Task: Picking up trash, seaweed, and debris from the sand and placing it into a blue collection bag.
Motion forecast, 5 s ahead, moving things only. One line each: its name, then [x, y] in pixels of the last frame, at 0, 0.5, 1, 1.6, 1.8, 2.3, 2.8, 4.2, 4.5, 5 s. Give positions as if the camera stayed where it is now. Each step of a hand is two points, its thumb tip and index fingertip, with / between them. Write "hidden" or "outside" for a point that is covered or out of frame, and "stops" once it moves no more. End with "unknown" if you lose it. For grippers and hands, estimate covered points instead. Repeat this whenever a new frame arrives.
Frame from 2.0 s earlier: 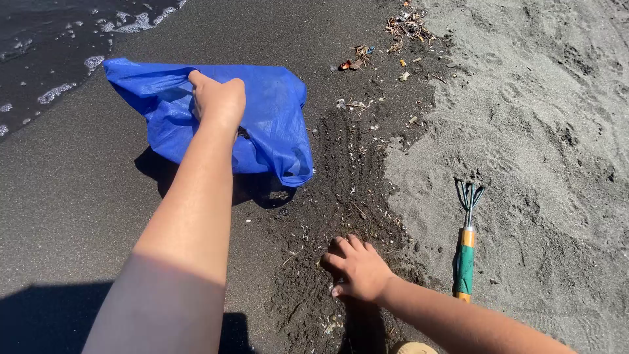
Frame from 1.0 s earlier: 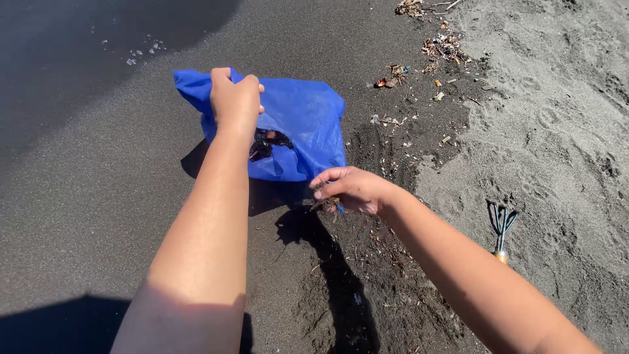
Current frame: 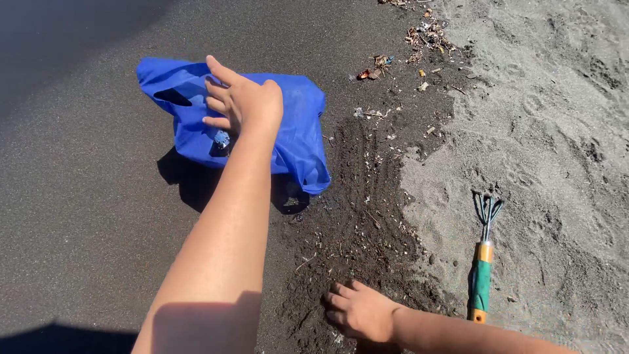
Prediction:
blue plastic bag: [265, 133] [265, 133] [265, 133] [265, 133] [265, 133] [265, 133] [257, 124] [315, 63] [293, 40] [255, 61]
green and orange hand rake: [485, 256] [485, 256] [485, 256] [485, 256] [485, 256] [485, 256] [485, 256] [478, 246] [445, 240] [442, 183]
handful of sandy debris: [332, 313] [370, 239] [404, 230] [389, 222] [375, 213] [381, 262] [325, 165] hidden hidden hidden
left hand: [264, 88]/[201, 58] [283, 85]/[253, 40] [298, 96]/[281, 58] [310, 111]/[293, 72] [305, 111]/[286, 72] [314, 127]/[299, 91] [244, 94]/[211, 50] [224, 104]/[218, 99] [236, 146]/[227, 145] [207, 162]/[203, 176]
right hand: [349, 339]/[332, 319] [375, 250]/[371, 243] [414, 243]/[399, 229] [394, 233]/[387, 226] [382, 223]/[373, 215] [389, 285]/[376, 267] [316, 172]/[314, 162] [455, 256]/[479, 265] [408, 258]/[415, 270] [405, 223]/[401, 229]

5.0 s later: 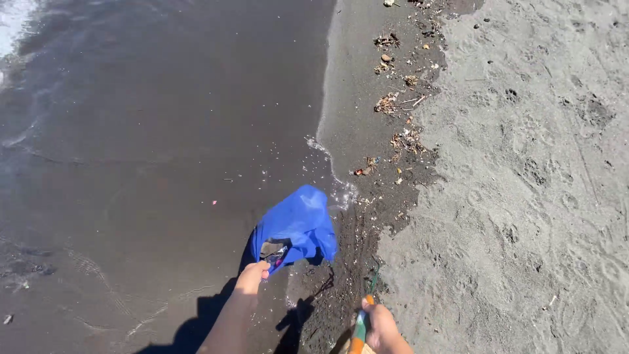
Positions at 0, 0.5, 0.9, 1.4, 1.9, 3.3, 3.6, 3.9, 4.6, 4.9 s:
blue plastic bag: [295, 228] [287, 227] [298, 204] [315, 151] [363, 66] [366, 83] stops
green and orange hand rake: [368, 303] [374, 267] [388, 244] [373, 210] [418, 144] [382, 143] [393, 144] [375, 147] [377, 135] [389, 126]
small reddish-brown piece of debris: [359, 172] [359, 172] [359, 172] [359, 172] [359, 172] hidden hidden hidden [371, 160] [384, 151]
left hand: [267, 264]/[266, 271] [253, 242]/[252, 250] [250, 184]/[258, 193] [282, 89]/[287, 110] [371, 22]/[367, 35] [386, 100]/[383, 105] [385, 98]/[382, 103] [377, 95]/[373, 100] [378, 97]/[375, 100] [382, 97]/[379, 100]
right hand: [363, 301]/[361, 303] [363, 275]/[365, 283] [373, 256]/[376, 263] [360, 217]/[357, 224] [403, 156]/[401, 162] [378, 155]/[376, 155] [390, 156]/[388, 157] [364, 156]/[365, 158] [365, 145]/[364, 145] [371, 133]/[372, 135]

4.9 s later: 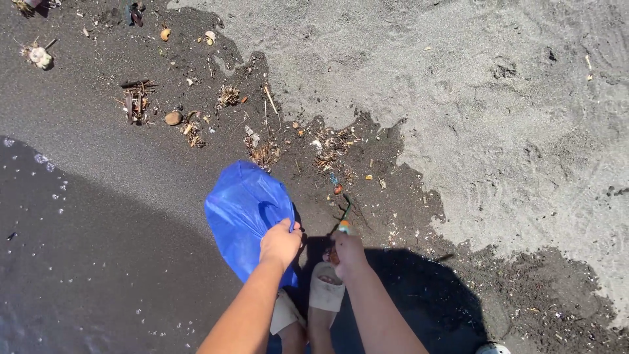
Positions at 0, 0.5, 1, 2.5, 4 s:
green and orange hand rake: [344, 226] [330, 188] [395, 212] [342, 145] [257, 137]
pile of twigs and seaweed: [332, 148] [332, 148] [332, 148] [321, 142] [254, 140]
small reddish-brown piece of debris: [338, 189] [329, 129] [327, 118] stops
left hand: [297, 229]/[295, 225] [292, 233]/[291, 230] [295, 226]/[295, 224] [255, 166]/[259, 168] [233, 208]/[235, 208]
right hand: [332, 236]/[333, 232] [323, 209]/[325, 207] [371, 212]/[373, 216] [325, 148]/[327, 148] [251, 161]/[257, 157]

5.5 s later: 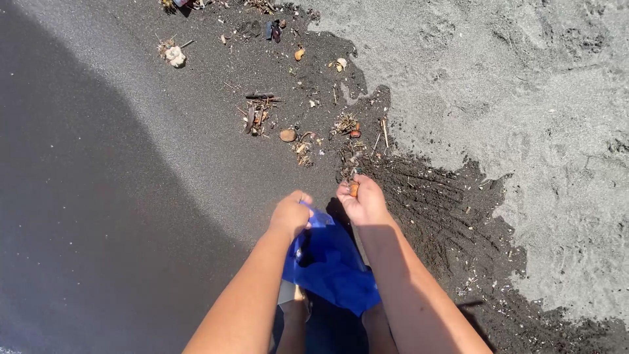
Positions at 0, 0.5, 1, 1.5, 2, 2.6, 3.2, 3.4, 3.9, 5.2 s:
blue plastic bag: [329, 264] [325, 257] [324, 258] [321, 258] [318, 260] [322, 258] [322, 260] [319, 259] [328, 257] [313, 241]
green and orange hand rake: [354, 179] [364, 189] [391, 173] [345, 152] [344, 179] [350, 178] [284, 184] [330, 141] [283, 140] [201, 66]
pile of twigs and seaweed: [350, 152] [338, 142] [330, 135] [316, 130] [313, 132] [306, 120] [306, 120] [313, 119] [325, 98] [318, 99]
left hand: [307, 206]/[310, 204] [299, 192]/[299, 183] [300, 182]/[299, 178] [287, 191]/[287, 186] [280, 190]/[282, 186] [274, 198]/[277, 196] [260, 213]/[264, 221] [265, 205]/[270, 208] [278, 188]/[282, 191] [246, 200]/[247, 199]
right hand: [356, 177]/[355, 180] [363, 186]/[365, 187] [389, 169]/[391, 173] [337, 166]/[340, 167] [342, 175]/[345, 178] [353, 198]/[356, 197] [314, 200]/[297, 178] [357, 140]/[351, 140] [310, 138]/[311, 131] [235, 74]/[216, 64]

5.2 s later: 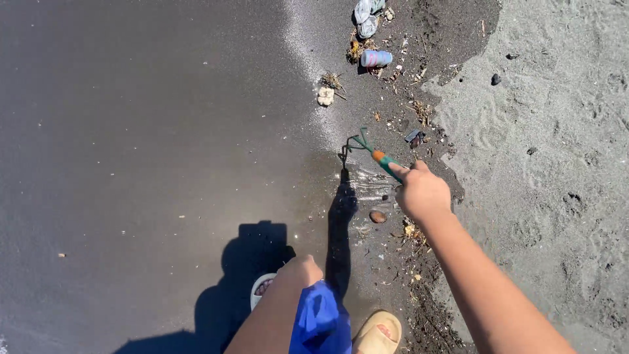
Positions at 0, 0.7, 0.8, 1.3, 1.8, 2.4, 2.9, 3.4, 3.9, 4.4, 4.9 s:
blue plastic bag: [320, 320] [318, 317] [318, 317] [318, 317] [318, 317] [318, 317] [318, 317] [318, 317] [318, 317] [315, 353] [320, 353]
green and orange hand rake: [379, 157] [397, 156] [413, 175] [433, 123] [420, 215] [417, 148] [399, 211] [380, 191] [461, 249] [458, 276] [462, 275]
pile of twigs and seaweed: [413, 231] [413, 231] [413, 231] [413, 231] [434, 221] [431, 222] [444, 228] [432, 218] stops
white lumpy piece of debris: [325, 96] [363, 140] [380, 156] [396, 216] stops
dark blue wrapper scrap: [415, 138] [415, 138] [415, 138] [415, 138] [426, 188] [426, 200] [427, 212] [435, 218] hidden hidden hidden
left hand: [315, 269]/[310, 263] [292, 202]/[289, 196] [307, 207]/[304, 201] [355, 202]/[350, 197] [372, 221]/[366, 211] [415, 190]/[415, 184] [412, 242]/[407, 247] [397, 223]/[379, 214] [460, 281]/[450, 258] outside/[352, 349] [341, 329]/[351, 326]
right hand: [407, 191]/[392, 166] [421, 192]/[416, 167] [440, 211]/[435, 187] [447, 163]/[451, 136] [439, 275]/[447, 238] [425, 204]/[442, 170] [413, 262]/[430, 248] [449, 239]/[442, 250] [461, 254]/[457, 256] [405, 304]/[405, 303] outside/[353, 329]

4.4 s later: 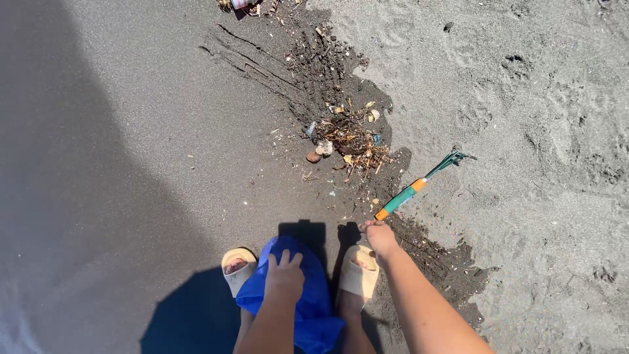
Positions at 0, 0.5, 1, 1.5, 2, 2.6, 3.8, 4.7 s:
blue plastic bag: [295, 300] [300, 300] [300, 256] [340, 102] [382, 15] [409, 19] stops
pile of twigs and seaweed: [349, 138] [349, 138] [349, 138] [349, 138] [349, 138] [349, 138] [347, 132] [357, 120]
left hand: [301, 286]/[306, 282] [280, 265]/[293, 261] [281, 262]/[289, 265] [395, 25]/[406, 27] outside [325, 60]/[338, 25] [325, 142]/[340, 101] [356, 128]/[351, 108]
right hand: [360, 228]/[363, 227] [302, 289]/[313, 266] [322, 262]/[322, 264] [391, 90]/[384, 95] [422, 99]/[429, 92] [377, 170]/[384, 151] [373, 128]/[374, 102] [350, 150]/[373, 107]

